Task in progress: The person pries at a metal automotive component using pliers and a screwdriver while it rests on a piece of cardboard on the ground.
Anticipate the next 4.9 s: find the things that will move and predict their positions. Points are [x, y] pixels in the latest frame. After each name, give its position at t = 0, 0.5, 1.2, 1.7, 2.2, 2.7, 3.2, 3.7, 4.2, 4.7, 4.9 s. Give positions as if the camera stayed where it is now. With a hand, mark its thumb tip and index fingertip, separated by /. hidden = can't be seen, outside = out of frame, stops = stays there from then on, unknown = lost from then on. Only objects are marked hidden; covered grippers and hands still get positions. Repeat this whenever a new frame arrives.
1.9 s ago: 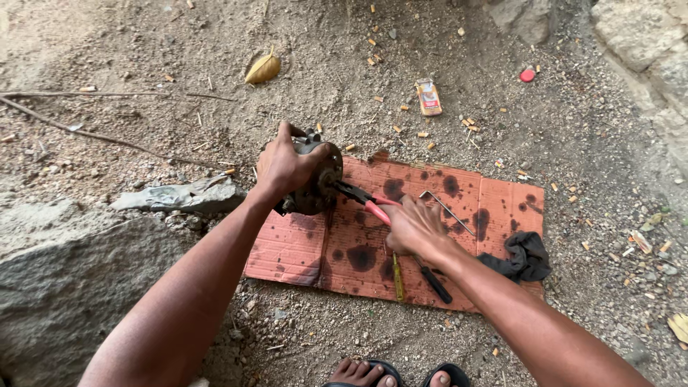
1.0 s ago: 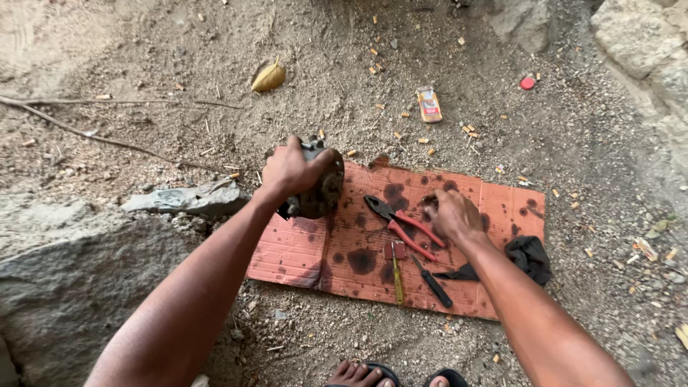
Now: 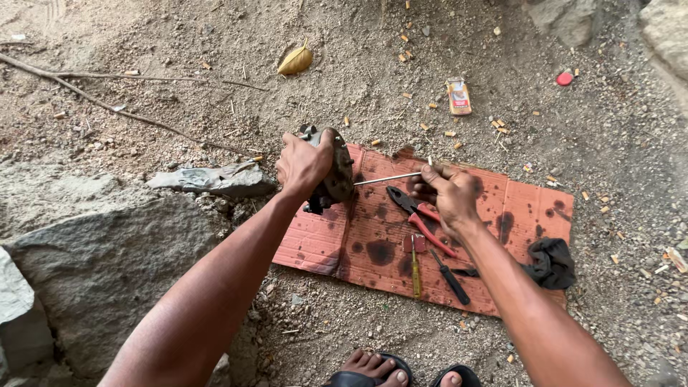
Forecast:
right hand: [424, 169]/[418, 171] [418, 171]/[412, 172] [417, 172]/[409, 174] [420, 170]/[414, 169] [414, 170]/[408, 169] [413, 170]/[406, 169] [411, 169]/[407, 169] [406, 168]/[405, 162] [411, 161]/[415, 150] [413, 157]/[413, 169] [410, 161]/[411, 168]

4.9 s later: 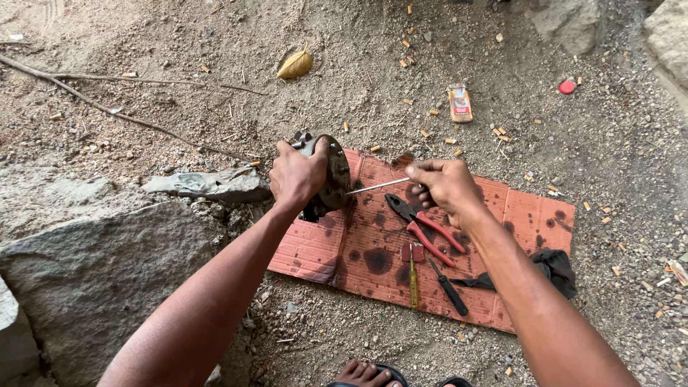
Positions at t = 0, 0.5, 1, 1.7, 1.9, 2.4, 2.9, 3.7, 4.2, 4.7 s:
L-shaped metal hex key: [383, 185] [382, 184] [383, 183] [381, 184] [383, 186] [382, 185] [381, 185] [374, 187] [373, 192] [368, 200]
right hand: [412, 170]/[412, 177] [416, 159]/[410, 175] [420, 162]/[409, 175] [420, 162]/[408, 172] [418, 157]/[405, 176] [413, 181]/[404, 181] [416, 163]/[394, 167] [392, 181]/[387, 189] [390, 186]/[388, 191] [376, 196]/[386, 206]

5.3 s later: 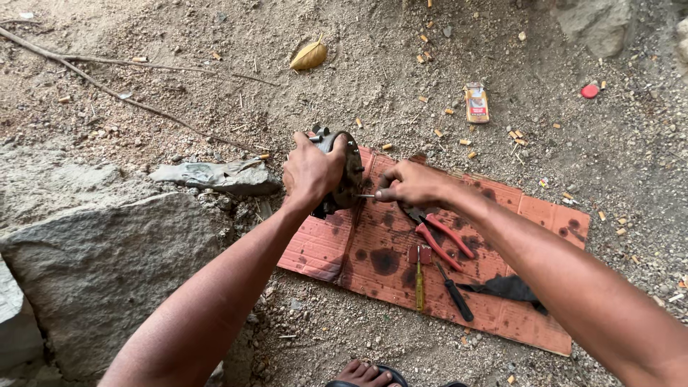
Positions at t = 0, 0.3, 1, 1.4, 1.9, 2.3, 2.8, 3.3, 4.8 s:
L-shaped metal hex key: [370, 196] [369, 195] [401, 189] [420, 186] [406, 184] [393, 181] [376, 178] [362, 174] hidden
left hand: [340, 137]/[311, 150] [340, 137]/[310, 149] [340, 138]/[312, 149] [341, 137]/[308, 148] [340, 138]/[310, 147] [338, 142]/[311, 142] [337, 142]/[313, 143] [340, 140]/[312, 145] [315, 128]/[311, 147]
right hand: [375, 195]/[380, 196] [396, 190]/[390, 193] [383, 187]/[384, 187] [377, 186]/[376, 186] [379, 195]/[372, 189] [390, 174]/[384, 173] [382, 145]/[379, 145] [363, 145]/[358, 142] [339, 172]/[322, 173]

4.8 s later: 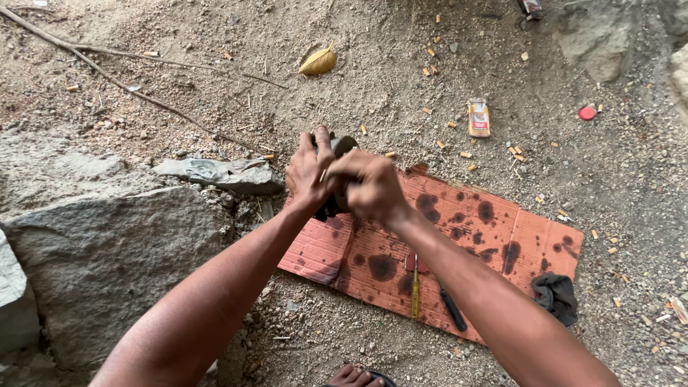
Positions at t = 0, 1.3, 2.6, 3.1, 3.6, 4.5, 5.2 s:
L-shaped metal hex key: hidden [377, 179] [359, 195] hidden hidden hidden hidden
left hand: [323, 131]/[318, 149] [334, 136]/[321, 147] [314, 134]/[305, 149] [311, 135]/[306, 151] [303, 136]/[298, 149] [304, 137]/[293, 151] [324, 136]/[308, 147]
right hand: [345, 175]/[329, 176] [386, 154]/[389, 137] [366, 197]/[363, 195] [358, 199]/[352, 194] [353, 193]/[346, 194] [352, 191]/[347, 197] [368, 188]/[371, 189]

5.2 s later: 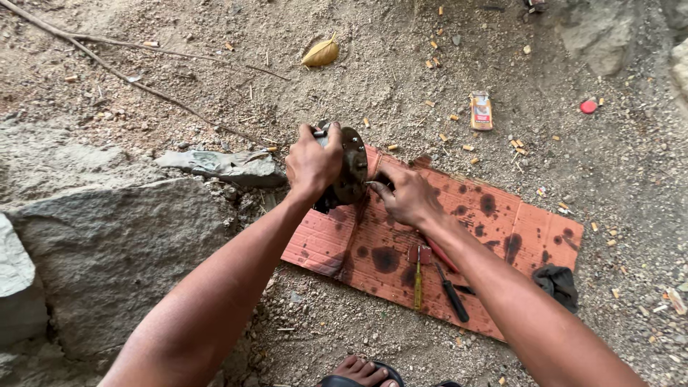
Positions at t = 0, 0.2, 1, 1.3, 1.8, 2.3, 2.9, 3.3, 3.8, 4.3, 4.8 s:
L-shaped metal hex key: hidden hidden [386, 157] [375, 143] [369, 144] [351, 180] [331, 223] [353, 192] [381, 154] [364, 140] [355, 141]
left hand: [332, 127]/[315, 139] [332, 127]/[316, 141] [327, 128]/[318, 143] [326, 127]/[316, 143] [329, 127]/[317, 144] [317, 127]/[298, 135] [312, 129]/[299, 147] [313, 126]/[297, 143] [313, 127]/[303, 146] stops
right hand: [374, 181]/[377, 182] [372, 185]/[371, 185] [374, 193]/[362, 188] [373, 181]/[360, 187] [367, 186]/[363, 188] [355, 190]/[353, 188] [351, 184]/[343, 190] [373, 182]/[366, 184] [371, 182]/[356, 185] [363, 177]/[354, 186] [361, 181]/[360, 188]

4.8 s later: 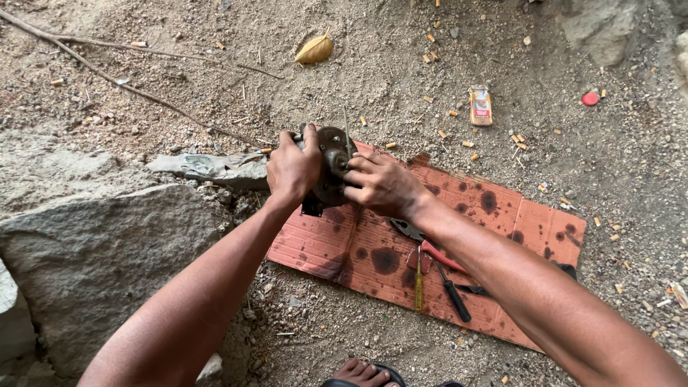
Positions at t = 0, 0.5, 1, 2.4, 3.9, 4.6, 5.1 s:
L-shaped metal hex key: [348, 140] [356, 212] [352, 216] [365, 143] [347, 223] [316, 220] [359, 188]
right hand: [356, 181]/[355, 188] [346, 191]/[349, 196] [357, 181]/[357, 187] [365, 180]/[353, 186] [340, 190]/[343, 190] [349, 186]/[345, 191] [371, 190]/[365, 190]

